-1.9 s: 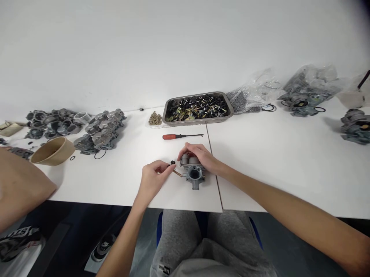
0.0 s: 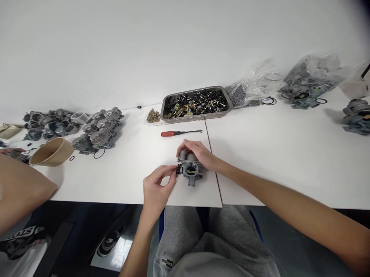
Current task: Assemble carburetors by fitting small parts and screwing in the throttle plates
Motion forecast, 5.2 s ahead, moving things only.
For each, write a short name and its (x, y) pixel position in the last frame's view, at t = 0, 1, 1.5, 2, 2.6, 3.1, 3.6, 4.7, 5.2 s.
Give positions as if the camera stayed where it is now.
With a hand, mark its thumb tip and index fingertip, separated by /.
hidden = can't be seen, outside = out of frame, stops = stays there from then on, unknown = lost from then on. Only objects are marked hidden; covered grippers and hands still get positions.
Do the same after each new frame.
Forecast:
left hand: (177, 172)/(178, 168) (177, 171)/(178, 168) (177, 170)/(178, 168) (178, 168)/(175, 169) (178, 170)/(178, 170) (176, 171)/(178, 167) (175, 172)/(178, 167) (176, 178)/(179, 170) (162, 150)/(165, 146)
right hand: (183, 138)/(178, 156) (183, 139)/(178, 156) (183, 139)/(179, 155) (182, 139)/(179, 156) (183, 139)/(179, 155) (183, 138)/(179, 155) (183, 139)/(179, 155) (183, 140)/(179, 155) (199, 120)/(192, 133)

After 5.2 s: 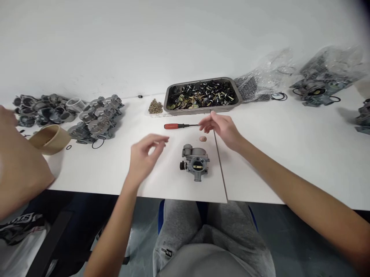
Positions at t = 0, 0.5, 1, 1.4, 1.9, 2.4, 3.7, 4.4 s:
red-handled screwdriver: (180, 125) (179, 126) (171, 115) (143, 100) (152, 115) (150, 114) (148, 114) (152, 117)
round brass throttle plate: (203, 138) (205, 139) (201, 136) (200, 135) (198, 136) (199, 160) (199, 167) (199, 167)
left hand: (167, 142)/(170, 139) (175, 130)/(172, 127) (167, 112)/(164, 111) (133, 94)/(135, 97) (146, 100)/(147, 106) (142, 96)/(144, 106) (140, 96)/(142, 105) (147, 98)/(148, 107)
right hand: (208, 113)/(199, 127) (202, 140)/(204, 139) (203, 137)/(200, 138) (201, 136)/(199, 138) (196, 134)/(199, 133) (197, 155)/(199, 154) (193, 144)/(196, 146) (193, 138)/(196, 144)

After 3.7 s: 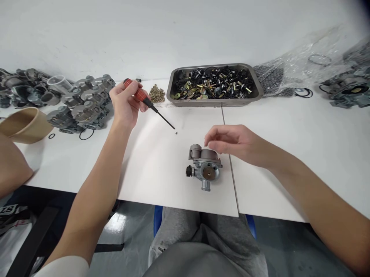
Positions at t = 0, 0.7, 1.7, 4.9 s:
red-handled screwdriver: (147, 102) (153, 106) (173, 108) (220, 119)
tiny screw: (176, 133) (177, 133) (205, 138) (209, 161)
left hand: (137, 75)/(140, 90) (147, 80)/(147, 93) (163, 81)/(167, 96) (111, 5)/(216, 59)
right hand: (205, 147)/(206, 148) (203, 136)/(204, 144) (199, 141)/(200, 143) (197, 188)/(189, 173)

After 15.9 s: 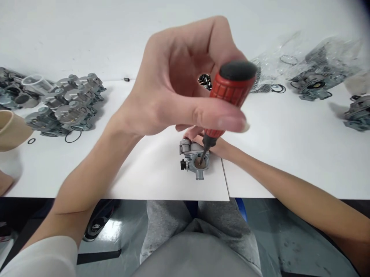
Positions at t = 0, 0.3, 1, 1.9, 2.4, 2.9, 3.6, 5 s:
grey metal carburetor body: (196, 158) (199, 159) (200, 163) (199, 160) (313, 112) (331, 106) (325, 82) (367, 70)
red-handled screwdriver: (214, 132) hidden (179, 112) stops
right hand: (184, 134)/(186, 142) (185, 134)/(184, 142) (188, 143)/(190, 135) (194, 156)/(196, 139) (292, 110)/(302, 96) (318, 103)/(321, 93) (301, 81)/(300, 74) (210, 125)/(221, 130)

